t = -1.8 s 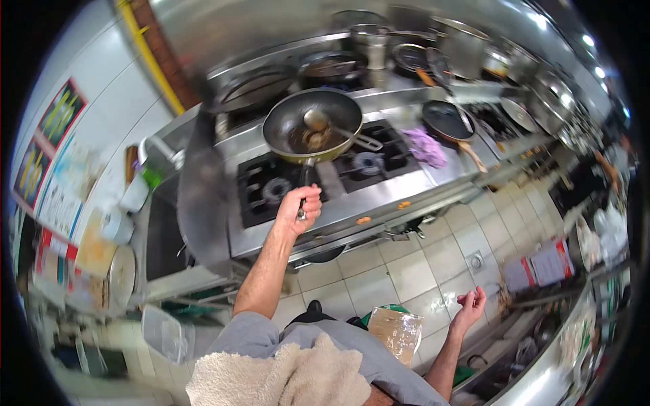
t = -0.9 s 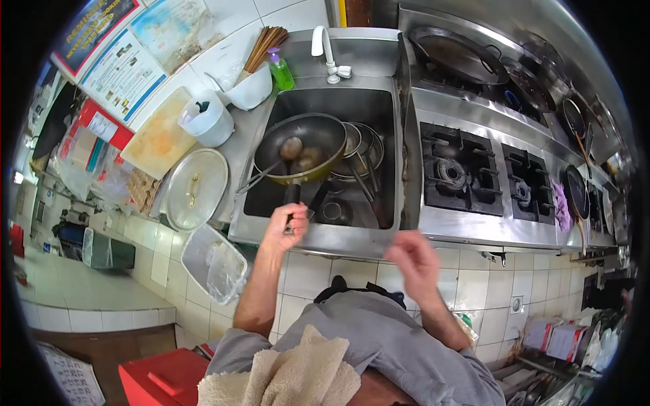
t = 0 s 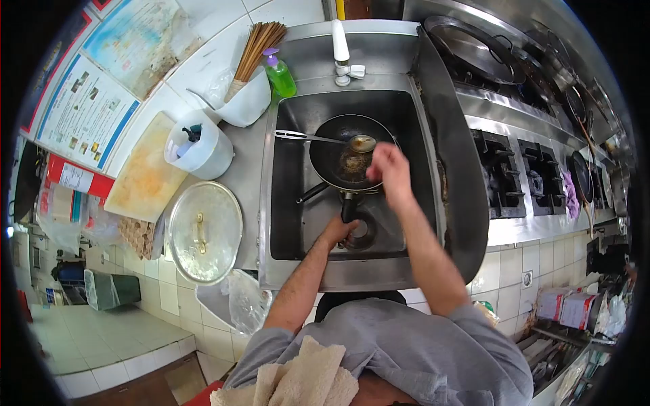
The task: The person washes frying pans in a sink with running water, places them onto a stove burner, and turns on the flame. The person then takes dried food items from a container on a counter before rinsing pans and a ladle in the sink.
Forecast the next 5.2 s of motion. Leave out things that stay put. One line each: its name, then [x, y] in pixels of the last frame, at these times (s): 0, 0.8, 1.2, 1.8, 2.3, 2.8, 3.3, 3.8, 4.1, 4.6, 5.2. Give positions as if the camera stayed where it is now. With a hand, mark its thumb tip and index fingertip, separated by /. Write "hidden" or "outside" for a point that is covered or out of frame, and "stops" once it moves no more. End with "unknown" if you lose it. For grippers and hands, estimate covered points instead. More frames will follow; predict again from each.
black wok with yellow-green exterior: [351, 152] [350, 154] [353, 146] [362, 145] [373, 157] [380, 170] [370, 162] [364, 162] stops
metal serving spoon with slotted handle: [327, 139] [322, 138] [321, 132] [331, 121] [345, 128] [356, 142] [339, 148] [305, 127] stops
stained steel frying pan with black handle: [350, 189] [350, 189] [350, 189] [356, 179] [337, 176] [317, 165] [310, 136] [338, 157] [347, 164] stops
blue sponge with dark scouring pad: [190, 137] [190, 137] [190, 137] [190, 137] [190, 137] [190, 137] [190, 137] [190, 137] [190, 137] [198, 133] [170, 126]
left hand: [359, 222]/[353, 222] [341, 212]/[333, 214] [348, 186]/[349, 194] [365, 213]/[363, 218] [352, 205]/[347, 206] [313, 233]/[300, 219] [284, 215]/[278, 207] [328, 216]/[330, 215] [316, 201]/[307, 189] [203, 137]/[195, 133] [160, 122]/[158, 112]
right hand: [376, 152]/[375, 150] [352, 65]/[353, 69] [355, 108]/[369, 99] [376, 167]/[377, 170] [393, 185]/[398, 189] [395, 217]/[393, 212] [386, 215]/[387, 206] [373, 162]/[373, 155] [340, 123]/[338, 120] [308, 155]/[307, 150] [327, 145]/[327, 135]

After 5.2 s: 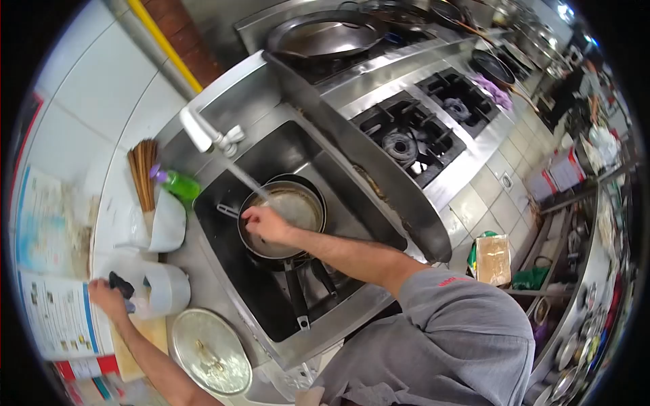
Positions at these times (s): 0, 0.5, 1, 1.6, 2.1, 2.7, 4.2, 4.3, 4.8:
blue sponge with dark scouring pad: [122, 290] [265, 233] [254, 222] [252, 212] [258, 238] [254, 227] [145, 286] stops
left hand: [112, 291]/[106, 283] [257, 245]/[235, 240] [299, 276]/[296, 279] [298, 277]/[297, 281] [298, 275]/[296, 279] [298, 273]/[297, 277] [257, 247]/[256, 242] [251, 215]/[251, 208] [246, 165]/[250, 165]
right hand: [248, 227]/[243, 217] [256, 218]/[250, 212] [260, 234]/[249, 231] [253, 222]/[244, 213] [263, 246]/[251, 237] [257, 241]/[246, 231] [216, 198]/[212, 192] [245, 178]/[242, 178] [259, 178]/[255, 176]

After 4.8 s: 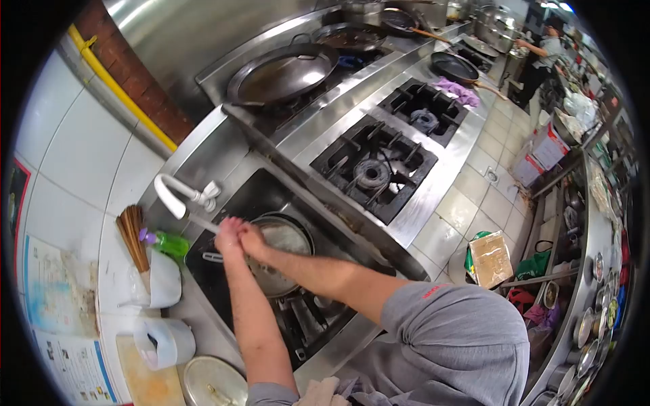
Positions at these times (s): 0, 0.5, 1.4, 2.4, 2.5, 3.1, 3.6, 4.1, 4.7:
stained steel frying pan with black handle: [276, 258] [271, 259] [245, 258] [251, 241] [251, 240] [257, 258] [249, 260] [250, 284] [237, 308]
left hand: [225, 219]/[229, 218] [304, 316]/[301, 320] [293, 335]/[288, 334] [305, 307]/[300, 309] [304, 306]/[299, 307] [312, 326]/[305, 327] [308, 318]/[302, 318] [301, 359]/[290, 358] [287, 396]/[277, 394]
right hand: [238, 231]/[235, 229] [222, 243]/[218, 241] [232, 287]/[231, 289] [229, 237]/[223, 234] [226, 234]/[220, 230] [209, 240]/[216, 242] [246, 250]/[250, 253] [208, 201]/[202, 189] [211, 178]/[214, 172]

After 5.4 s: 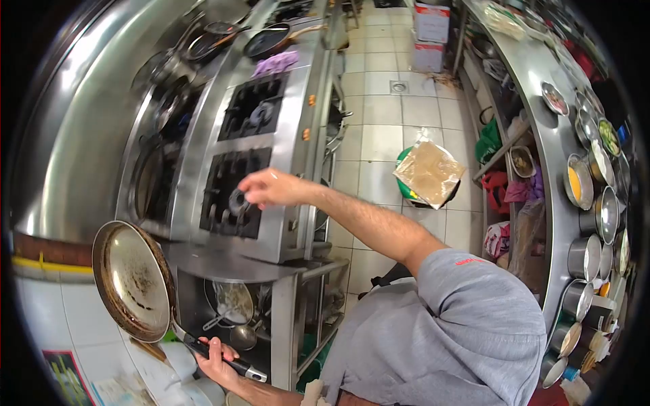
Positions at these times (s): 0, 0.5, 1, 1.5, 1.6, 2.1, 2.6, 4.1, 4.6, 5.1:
stained steel frying pan with black handle: [134, 281] [223, 179] [216, 174] stops
long black gas lighter: hidden hidden hidden hidden hidden hidden hidden hidden [444, 18] [322, 102]
left hand: [212, 339]/[205, 338] [272, 209]/[268, 211] [264, 177]/[263, 181] unknown
right hand: [249, 198]/[243, 192] [364, 152]/[360, 153] [383, 116]/[381, 117] unknown

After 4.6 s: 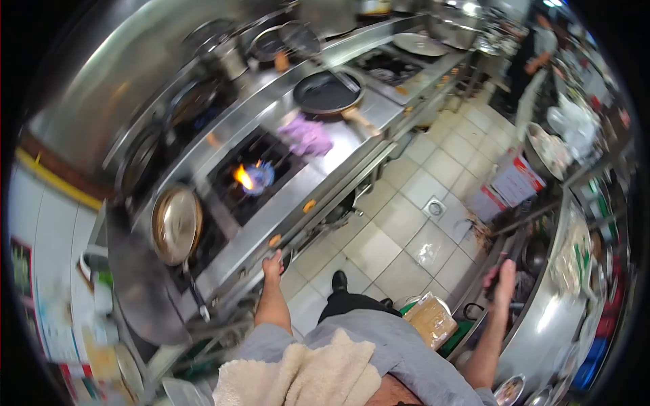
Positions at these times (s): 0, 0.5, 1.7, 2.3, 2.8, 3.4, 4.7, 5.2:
long black gas lighter: [496, 278] [258, 286] [198, 268] [198, 268] [225, 287] [298, 278] hidden hidden
left hand: [279, 250]/[275, 255] [223, 302]/[224, 305] [208, 301]/[212, 300] [212, 303]/[214, 300] [214, 298]/[215, 298] [216, 297]/[216, 298] [376, 295]/[373, 289] unknown
right hand: [506, 261]/[501, 256] [252, 279]/[258, 289] [189, 257]/[189, 266] [189, 256]/[193, 267] [219, 280]/[226, 289] [294, 289]/[299, 271] unknown

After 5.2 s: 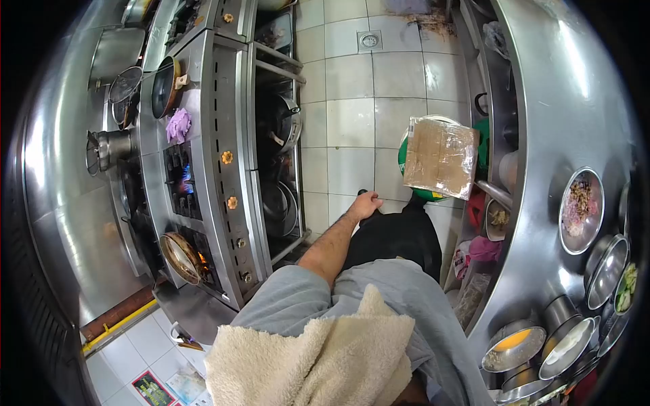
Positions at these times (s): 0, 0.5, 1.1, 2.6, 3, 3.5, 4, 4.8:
small black frying pan with wooden handle: hidden hidden [273, 138] [283, 94] [208, 120] [159, 199] [161, 192] [156, 191]

